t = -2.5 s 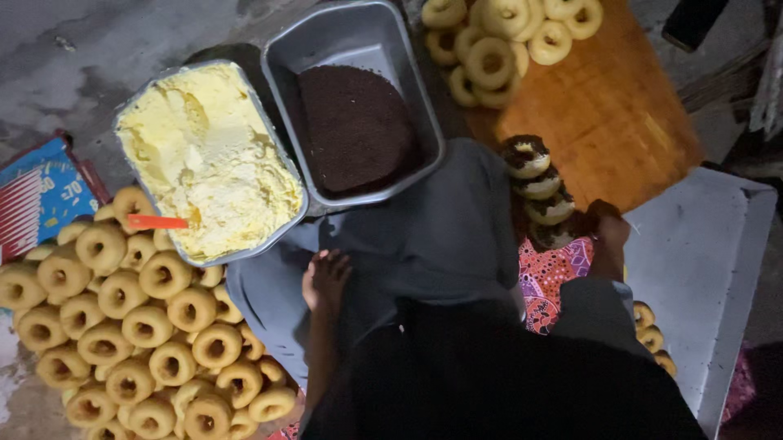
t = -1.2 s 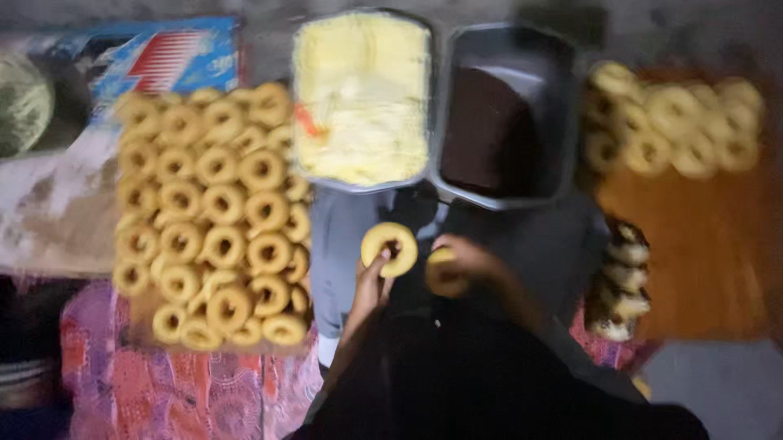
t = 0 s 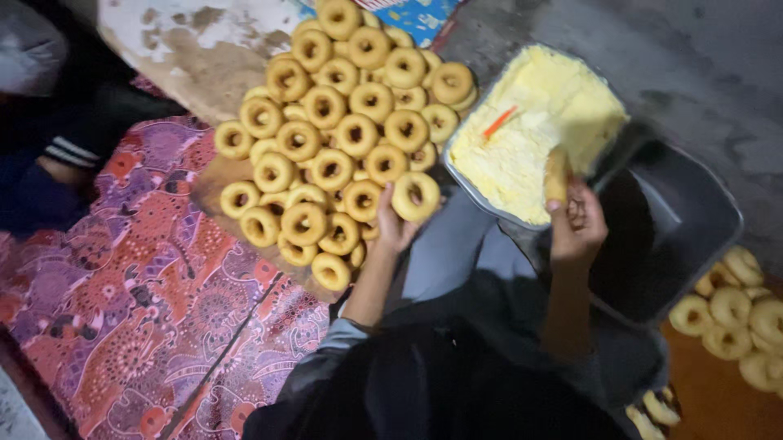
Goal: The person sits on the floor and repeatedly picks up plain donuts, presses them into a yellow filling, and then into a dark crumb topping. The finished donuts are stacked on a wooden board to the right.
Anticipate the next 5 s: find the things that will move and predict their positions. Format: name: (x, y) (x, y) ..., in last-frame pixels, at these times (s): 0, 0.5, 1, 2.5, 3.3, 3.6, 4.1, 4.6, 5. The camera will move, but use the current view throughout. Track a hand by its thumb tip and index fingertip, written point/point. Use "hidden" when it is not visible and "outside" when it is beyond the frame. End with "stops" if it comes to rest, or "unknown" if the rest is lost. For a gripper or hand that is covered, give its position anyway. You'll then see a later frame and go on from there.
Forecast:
ring donut: (415, 196) (437, 203) (439, 212) (479, 242) (481, 234) (480, 235) (483, 237) (490, 264) (566, 287)
ring donut: (557, 177) (525, 157) (517, 173) (602, 242) outside outside outside outside outside
left hand: (388, 183)/(420, 177) (408, 197)/(431, 187) (409, 203)/(434, 191) (457, 225)/(483, 229) (466, 216)/(489, 219) (467, 216)/(488, 220) (470, 218)/(490, 221) (475, 239)/(495, 248) (500, 253)/(508, 259)
right hand: (551, 200)/(566, 180) (510, 175)/(509, 155) (500, 190)/(497, 165) (591, 249)/(602, 234) outside outside outside (675, 424)/(669, 402) (627, 282)/(622, 268)

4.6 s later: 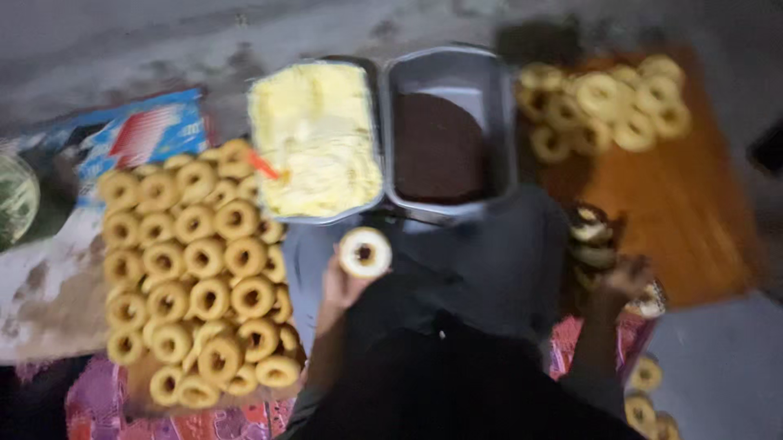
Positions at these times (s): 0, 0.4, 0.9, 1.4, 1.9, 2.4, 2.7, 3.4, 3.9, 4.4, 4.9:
ring donut: (365, 253) (420, 221) (414, 156) (580, 212) (652, 257) hidden hidden hidden hidden hidden (542, 267)
ring donut: hidden hidden hidden hidden hidden hidden hidden hidden hidden (485, 66) (296, 194)
left hand: (336, 248)/(358, 239) (359, 241)/(370, 238) (305, 250)/(322, 240) (210, 271)/(226, 230) (191, 223)/(232, 162) (74, 299)/(106, 204) outside (84, 360)/(102, 301) outside (81, 400)/(113, 359) (262, 246)/(295, 221)
right hand: (582, 238)/(571, 224) (450, 179)/(443, 170) (423, 157)/(422, 148) (611, 221)/(601, 203) (691, 262)/(685, 253) (693, 226)/(702, 228) (638, 140)/(630, 134) (568, 106)/(570, 108) (483, 68)/(488, 62) (401, 111)/(400, 96) (295, 207)/(292, 182)

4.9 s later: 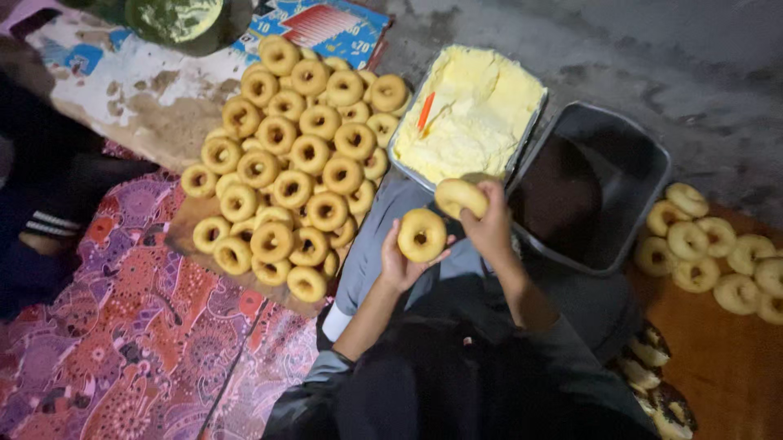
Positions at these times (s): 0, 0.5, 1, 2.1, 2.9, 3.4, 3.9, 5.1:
ring donut: (422, 235) (396, 204) (425, 213) (377, 205) (375, 227) (404, 233) (452, 212) (422, 228)
ring donut: (461, 198) (463, 147) (466, 147) (401, 212) (404, 202) (439, 235) (514, 234) (431, 211)
left hand: (395, 217)/(432, 215) (379, 191)/(394, 191) (407, 194)/(429, 199) (365, 210)/(377, 190) (347, 241)/(363, 212) (395, 250)/(407, 227) (420, 204)/(456, 192) (402, 208)/(431, 205)
right hand: (452, 208)/(465, 187) (454, 163)/(452, 144) (458, 164)/(457, 147) (411, 254)/(414, 233) (410, 219)/(415, 203) (436, 262)/(409, 224) (491, 262)/(496, 211) (438, 246)/(435, 219)

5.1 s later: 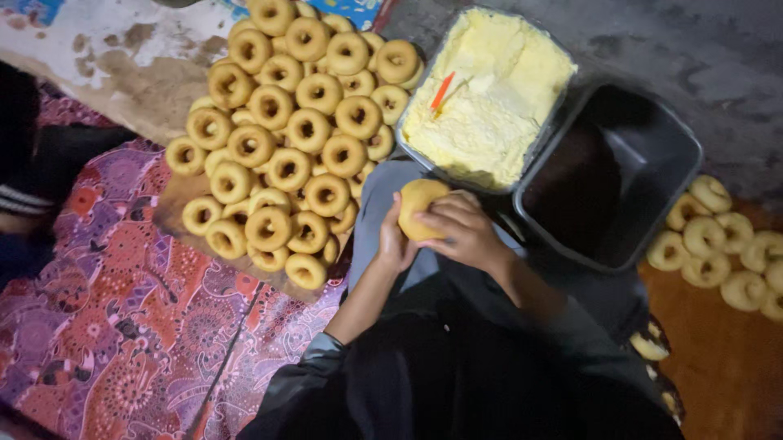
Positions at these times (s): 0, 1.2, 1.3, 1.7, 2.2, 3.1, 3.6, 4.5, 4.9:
ring donut: (414, 216) (439, 217) (430, 206) (441, 187) (444, 222) (558, 213) (689, 337) (699, 343) (699, 343)
ring donut: (425, 207) (608, 248) (641, 284) (703, 362) (693, 372) stops
left hand: (391, 196)/(422, 191) (423, 201)/(448, 199) (415, 193)/(439, 190) (432, 174)/(455, 165) (441, 207)/(457, 203) (405, 214)/(421, 218) (418, 201)/(432, 207) (414, 201)/(431, 202) (414, 199)/(432, 200)
right hand: (432, 240)/(428, 213) (633, 266)/(623, 246) (648, 307)/(649, 299) (714, 383)/(730, 382) (672, 325)/(677, 316) (564, 220)/(566, 212) (715, 367)/(719, 355) (694, 369)/(726, 369) (662, 359)/(730, 359)

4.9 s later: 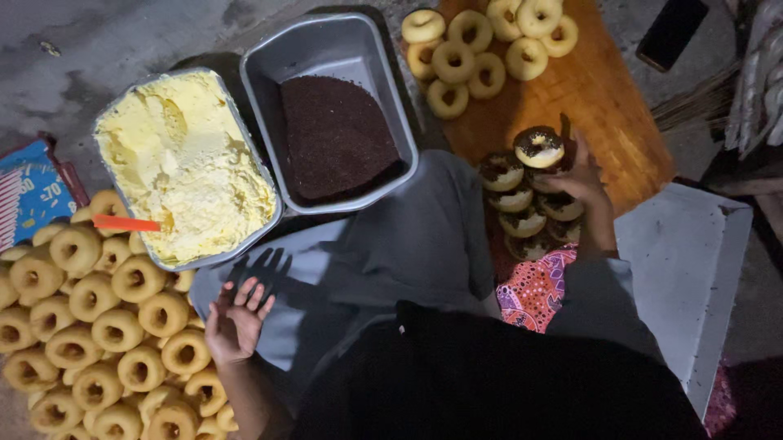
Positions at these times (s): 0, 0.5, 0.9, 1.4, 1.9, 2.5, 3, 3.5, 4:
ring donut: hidden hidden hidden hidden (258, 292) (213, 303) (214, 300) (221, 292) (208, 302)
ring donut: hidden hidden hidden hidden (209, 295) (71, 389) (79, 389) (64, 340) (76, 421)
left hand: (210, 304)/(230, 285) (204, 305)/(226, 285) (201, 306)/(222, 285) (214, 305)/(234, 283) (237, 304)/(255, 271) (177, 315)/(194, 280) (190, 309)/(197, 282) (196, 310)/(200, 286) (188, 324)/(194, 286)
right hand: (535, 183)/(575, 133) (532, 166)/(566, 115) (460, 71)/(476, 68) (456, 103)/(467, 93) (275, 257)/(270, 232) (203, 295)/(170, 291) (207, 299)/(177, 295) (188, 269)/(164, 250) (218, 312)/(181, 289)

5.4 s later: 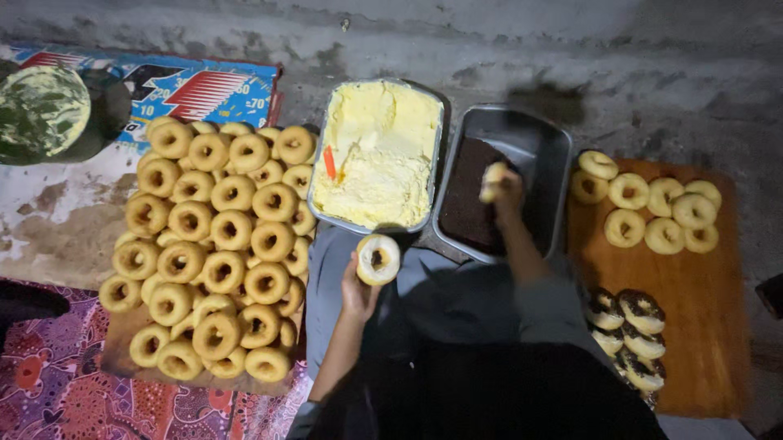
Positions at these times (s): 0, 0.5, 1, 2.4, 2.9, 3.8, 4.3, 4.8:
ring donut: (377, 259) (356, 276) (353, 263) (481, 224) (483, 206) (677, 363) (672, 369) (656, 358)
ring donut: (494, 182) (504, 213) (707, 375) (672, 394) stops
left hand: (352, 255)/(372, 245) (329, 269)/(352, 263) (329, 249)/(354, 244) (388, 266)/(400, 269) (370, 274)/(380, 275) (354, 244)/(369, 250) (352, 244)/(365, 250) (339, 247)/(350, 251)
right hand: (486, 179)/(487, 174) (525, 219)/(516, 206) (722, 399)/(723, 390) (500, 219)/(490, 212) (492, 209)/(489, 201) (709, 377)/(705, 376) (687, 378)/(705, 372) (641, 375)/(683, 354)

